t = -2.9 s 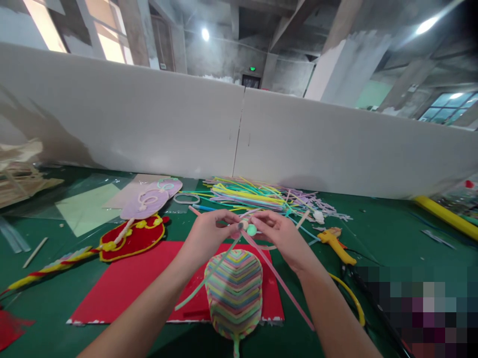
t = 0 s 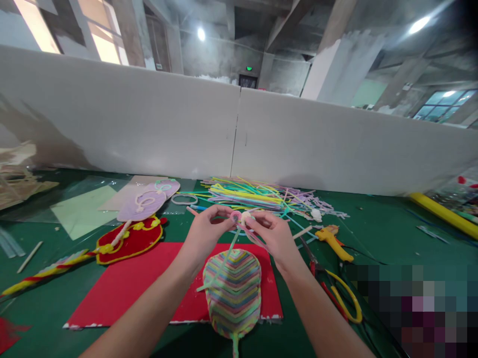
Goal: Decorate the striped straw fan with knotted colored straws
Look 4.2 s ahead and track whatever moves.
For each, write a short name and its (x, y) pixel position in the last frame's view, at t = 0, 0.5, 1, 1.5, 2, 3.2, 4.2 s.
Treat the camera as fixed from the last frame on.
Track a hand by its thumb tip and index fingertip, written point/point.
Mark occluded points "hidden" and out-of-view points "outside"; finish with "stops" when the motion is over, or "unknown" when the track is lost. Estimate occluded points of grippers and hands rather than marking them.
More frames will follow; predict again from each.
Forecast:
left hand: (239, 216)/(235, 214) (239, 217)/(233, 214) (244, 224)/(245, 214) (240, 218)/(239, 218) (240, 216)/(239, 215) (244, 223)/(242, 222) (243, 220)/(240, 222)

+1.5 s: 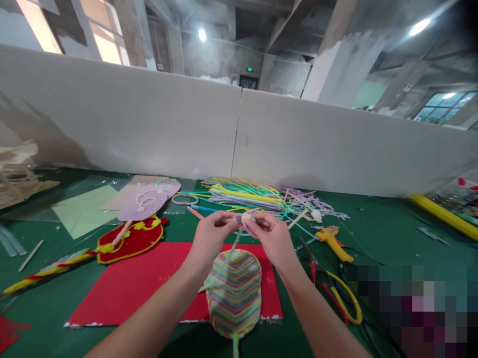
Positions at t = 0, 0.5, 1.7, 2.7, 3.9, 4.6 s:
left hand: (241, 218)/(239, 218) (241, 216)/(240, 216) (245, 223)/(242, 222) (244, 220)/(241, 222) (241, 220)/(240, 223) (246, 224)/(248, 223)

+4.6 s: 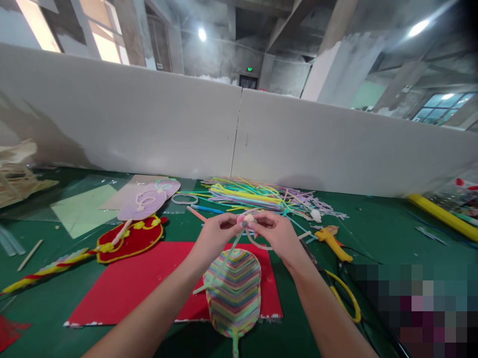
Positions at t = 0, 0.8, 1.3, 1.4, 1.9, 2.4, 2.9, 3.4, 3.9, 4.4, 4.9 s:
left hand: (246, 223)/(247, 223) (244, 220)/(246, 223) (245, 221)/(244, 225) (246, 222)/(245, 227) (246, 223)/(242, 231) (247, 223)/(246, 224) (247, 223)/(246, 223) (245, 223)/(244, 223) (246, 220)/(244, 225) (250, 226)/(248, 225) (242, 217)/(241, 219)
right hand: (250, 224)/(249, 220) (248, 228)/(247, 217) (259, 224)/(258, 226) (260, 224)/(258, 224) (257, 227)/(251, 223) (254, 224)/(252, 225) (254, 221)/(253, 223) (253, 221)/(254, 221) (253, 219)/(252, 220) (253, 224)/(252, 225) (263, 210)/(261, 209)

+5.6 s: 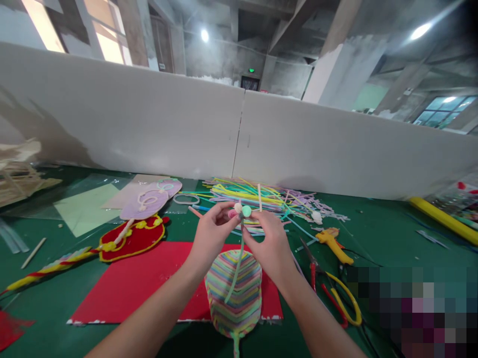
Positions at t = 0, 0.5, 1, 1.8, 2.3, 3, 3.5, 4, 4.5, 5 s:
knotted bunch of green, pink and cream straws: (242, 211) (242, 212) (242, 211) (238, 212) (231, 231) (233, 269) (232, 261) (234, 267) (238, 268) (241, 266)
left hand: (242, 217)/(238, 206) (241, 216)/(240, 209) (241, 212)/(238, 208) (235, 209)/(233, 207) (235, 234)/(236, 229) (238, 271)/(234, 266) (221, 251)/(226, 250) (232, 269)/(236, 259) (229, 263)/(236, 260) (225, 256)/(233, 252)
right hand: (248, 229)/(247, 217) (248, 230)/(246, 217) (253, 227)/(245, 218) (255, 231)/(247, 229) (326, 249)/(316, 243) (284, 296)/(273, 288) (263, 271)/(259, 269) (240, 264)/(235, 261) (245, 265)/(239, 257) (265, 276)/(259, 274)

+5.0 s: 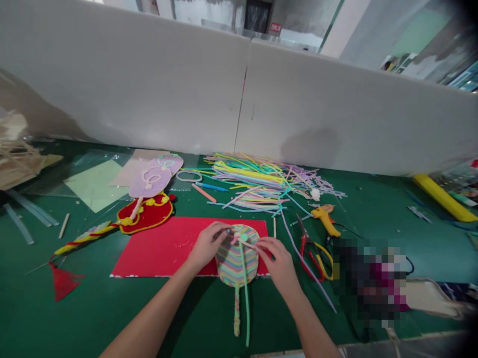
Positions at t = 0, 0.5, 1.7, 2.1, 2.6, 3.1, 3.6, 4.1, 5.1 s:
light blue straw: hidden hidden (256, 213) (256, 213) (256, 210) (260, 209) (266, 215) (269, 216) (257, 210)
left hand: (227, 232)/(234, 229) (217, 223)/(219, 228) (228, 204)/(230, 202) (231, 211)/(232, 209) (229, 200)/(229, 201) (239, 215)/(240, 217) (232, 223)/(235, 223) (225, 223)/(228, 227) (223, 204)/(225, 204)
right hand: (260, 249)/(256, 246) (262, 242)/(257, 241) (288, 231)/(282, 230) (288, 233)/(283, 230) (283, 231)/(281, 229) (273, 214)/(265, 212) (287, 206)/(279, 209) (295, 207)/(291, 210) (259, 182)/(257, 179)

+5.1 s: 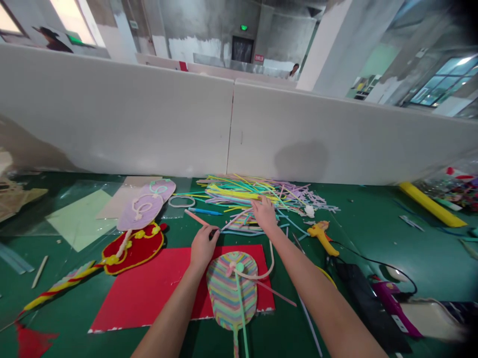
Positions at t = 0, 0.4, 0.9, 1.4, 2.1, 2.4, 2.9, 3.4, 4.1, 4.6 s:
pale yellow straw: hidden hidden (246, 190) (280, 160) (287, 255) (282, 259) (281, 249) (287, 243) (304, 262) (302, 269)
left hand: (218, 231)/(220, 230) (218, 230)/(220, 230) (217, 230)/(220, 230) (215, 227)/(218, 224) (224, 269)/(227, 260) (227, 272)/(227, 270) (232, 283)/(229, 281) (251, 299)/(254, 301) (239, 293)/(242, 289) (247, 318)/(245, 309)
right hand: (253, 204)/(251, 200) (252, 198)/(251, 197) (255, 191)/(254, 192) (294, 179)/(293, 180) (270, 256)/(268, 258) (269, 262)/(266, 265) (267, 258)/(263, 262) (274, 252)/(269, 255) (277, 264)/(270, 260) (280, 274)/(272, 270)

